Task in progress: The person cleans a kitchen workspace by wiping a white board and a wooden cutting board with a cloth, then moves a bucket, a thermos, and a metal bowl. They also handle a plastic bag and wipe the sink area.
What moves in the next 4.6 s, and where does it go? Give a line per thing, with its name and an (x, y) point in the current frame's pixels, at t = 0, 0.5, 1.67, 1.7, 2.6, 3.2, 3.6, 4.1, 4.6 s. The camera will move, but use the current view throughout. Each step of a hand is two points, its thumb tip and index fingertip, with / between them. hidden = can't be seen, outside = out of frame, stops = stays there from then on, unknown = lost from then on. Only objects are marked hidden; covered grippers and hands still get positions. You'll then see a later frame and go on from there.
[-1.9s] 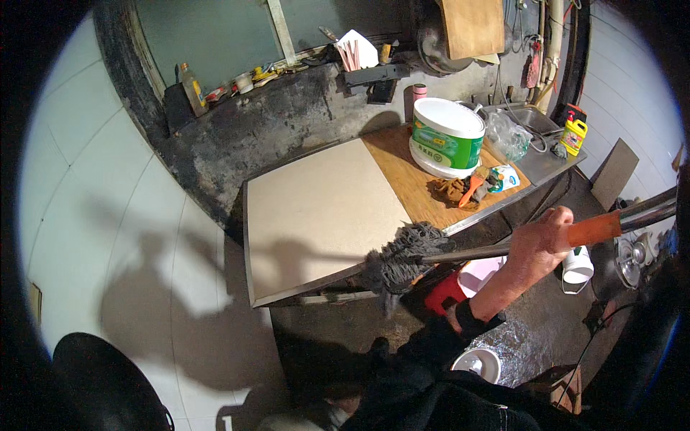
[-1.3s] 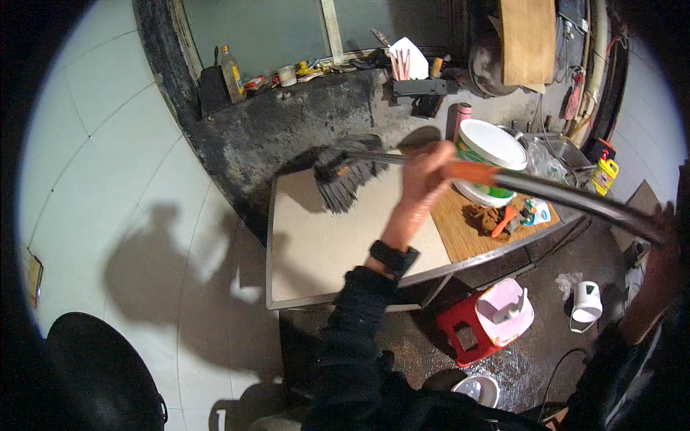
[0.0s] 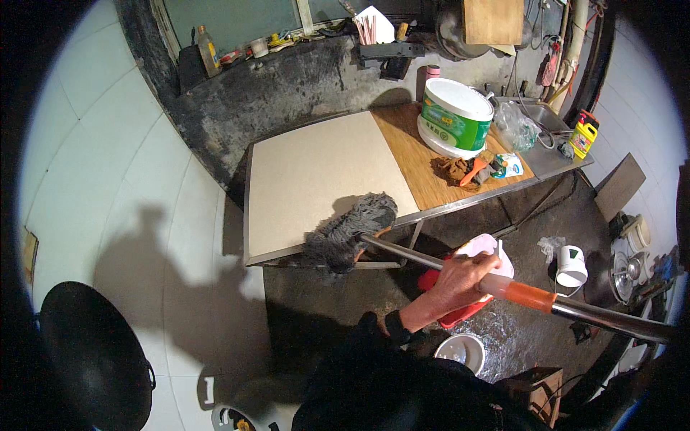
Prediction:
mop with gray head and orange-trimmed metal handle: (528, 296) (561, 269) (579, 298) (580, 299) (557, 380) (576, 350) (596, 330) (604, 344) (599, 359)
left hand: (491, 286)/(495, 266) (384, 282)/(406, 259) (533, 292)/(551, 278) (535, 294)/(553, 279) (437, 282)/(436, 265) (372, 294)/(362, 279) (385, 303)/(377, 291) (389, 298)/(383, 288) (386, 305)/(380, 292)

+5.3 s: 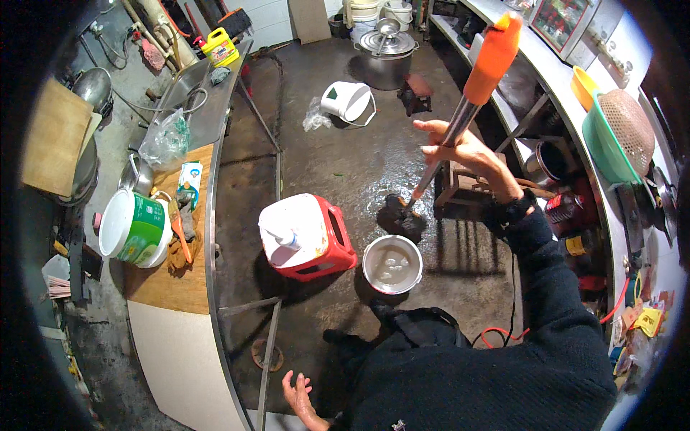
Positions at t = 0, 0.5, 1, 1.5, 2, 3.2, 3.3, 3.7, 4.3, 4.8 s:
mop with gray head and orange-trimmed metal handle: (420, 191) (435, 201) (444, 200) (443, 197) (443, 202) (399, 234) (399, 234) (399, 234) hidden hidden
brown cloth: (177, 254) (177, 254) (177, 254) (177, 254) (177, 254) (177, 254) (177, 254) (181, 253) (108, 330) (189, 349)
orange-handled brush: (181, 237) (181, 237) (181, 237) (181, 237) (181, 237) (177, 210) (174, 209) (177, 214) stops
left hand: (300, 374)/(289, 371) (303, 370)/(293, 365) (305, 366)/(295, 363) (310, 365)/(301, 364) (307, 371)/(304, 370) (252, 410)/(254, 408) (248, 406)/(248, 405) (239, 401)/(237, 399) (219, 392)/(216, 390) (214, 324)/(191, 324)
right hand: (425, 152)/(414, 126) (504, 144)/(503, 139) (523, 149)/(523, 156) (518, 140)/(514, 152) (494, 170)/(496, 178) (198, 224)/(192, 208) (192, 221)/(189, 206) (193, 238)/(195, 235) (105, 293)/(110, 294) (188, 288)/(190, 285)

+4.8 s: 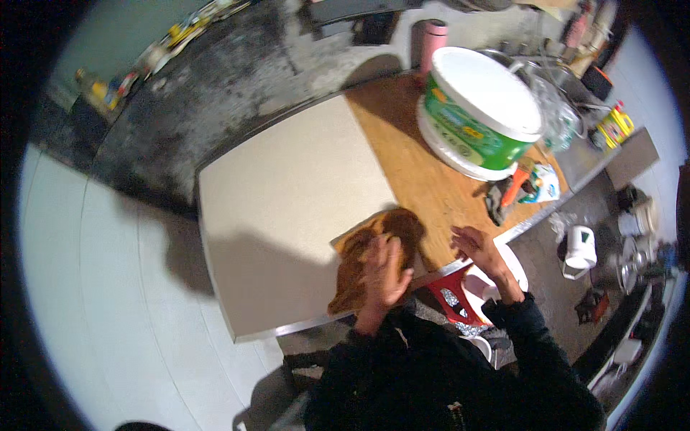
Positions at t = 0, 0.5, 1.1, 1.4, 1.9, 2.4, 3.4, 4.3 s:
brown cloth: (369, 256) (284, 291) (279, 310) (240, 323) (230, 275) (220, 194) (210, 197) (306, 132)
left hand: (409, 269)/(396, 239) (297, 291)/(283, 277) (312, 308)/(293, 300) (259, 316)/(239, 313) (233, 255)/(215, 248) (219, 176)/(207, 171) (208, 186)/(199, 182) (330, 120)/(319, 108)
right hand: (458, 240)/(452, 231) (454, 249)/(450, 244) (442, 253)/(438, 249) (436, 251)/(434, 247) (396, 244)/(396, 241) (404, 249)/(408, 243) (392, 254)/(397, 251) (362, 263)/(366, 254)

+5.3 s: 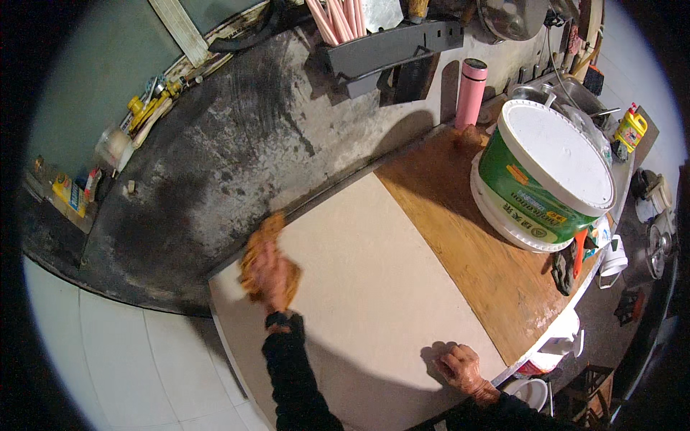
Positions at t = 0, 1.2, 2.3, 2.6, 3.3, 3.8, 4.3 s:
brown cloth: (267, 262) (453, 351) (241, 280) (233, 317) outside outside (351, 420)
left hand: (281, 257)/(267, 242) (476, 392)/(485, 368) (252, 273)/(241, 261) (237, 308)/(222, 299) outside outside (370, 410)/(346, 402)
right hand: (435, 365)/(439, 358) (533, 331)/(534, 318) (461, 347)/(459, 339) (457, 352)/(450, 343) (481, 345)/(477, 334) (516, 353)/(515, 341) (538, 356)/(538, 347)

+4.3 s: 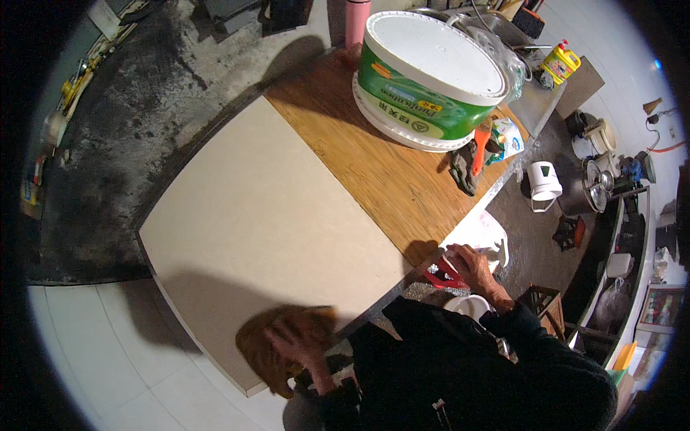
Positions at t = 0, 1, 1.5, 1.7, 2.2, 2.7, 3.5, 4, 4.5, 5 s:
brown cloth: (282, 343) (362, 172) (378, 171) (348, 169) (260, 366) (169, 266) (206, 170) (157, 255) (245, 386) (260, 310)
left hand: (297, 330)/(274, 324) (293, 345)/(263, 338) (269, 378)/(254, 389) (269, 382)/(255, 389) (265, 397)/(259, 398) (256, 378)/(254, 380) (249, 371)/(252, 371) (267, 384)/(270, 382) (265, 411)/(269, 408) (259, 386)/(261, 380)
right hand: (452, 260)/(451, 251) (376, 195)/(375, 184) (362, 161)/(366, 155) (319, 175)/(313, 159) (287, 390)/(280, 391) (176, 291)/(166, 282) (197, 181)/(194, 166) (163, 277)/(156, 276) (260, 397)/(244, 394) (278, 341)/(277, 335)

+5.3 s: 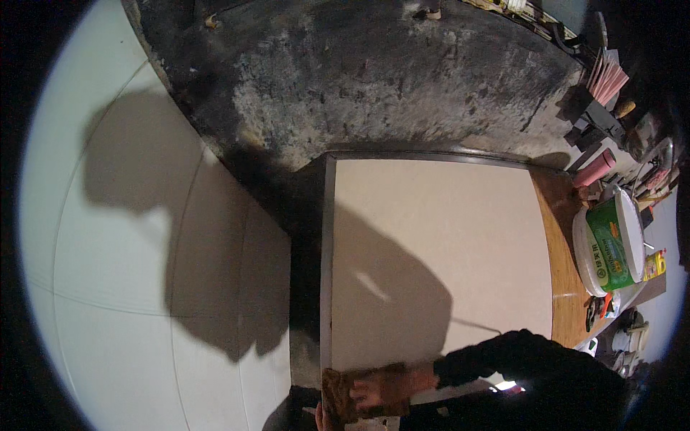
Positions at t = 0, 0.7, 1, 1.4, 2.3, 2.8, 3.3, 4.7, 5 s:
brown cloth: (361, 392) (443, 169) (486, 174) (337, 203) (339, 369) (296, 404) (431, 310) (543, 353) (516, 226)
left hand: (323, 397)/(316, 390) (320, 367)/(312, 362) (318, 371)/(312, 367) (327, 409)/(320, 400) outside/(329, 429) outside outside (406, 416)/(389, 393) (421, 378)/(400, 364)
right hand: (367, 399)/(357, 400) (455, 175)/(458, 157) (476, 180)/(485, 164) (335, 219)/(330, 210) (346, 404)/(351, 399) (285, 392)/(269, 386) (468, 287)/(473, 268) (547, 340)/(551, 324) (522, 253)/(520, 246)

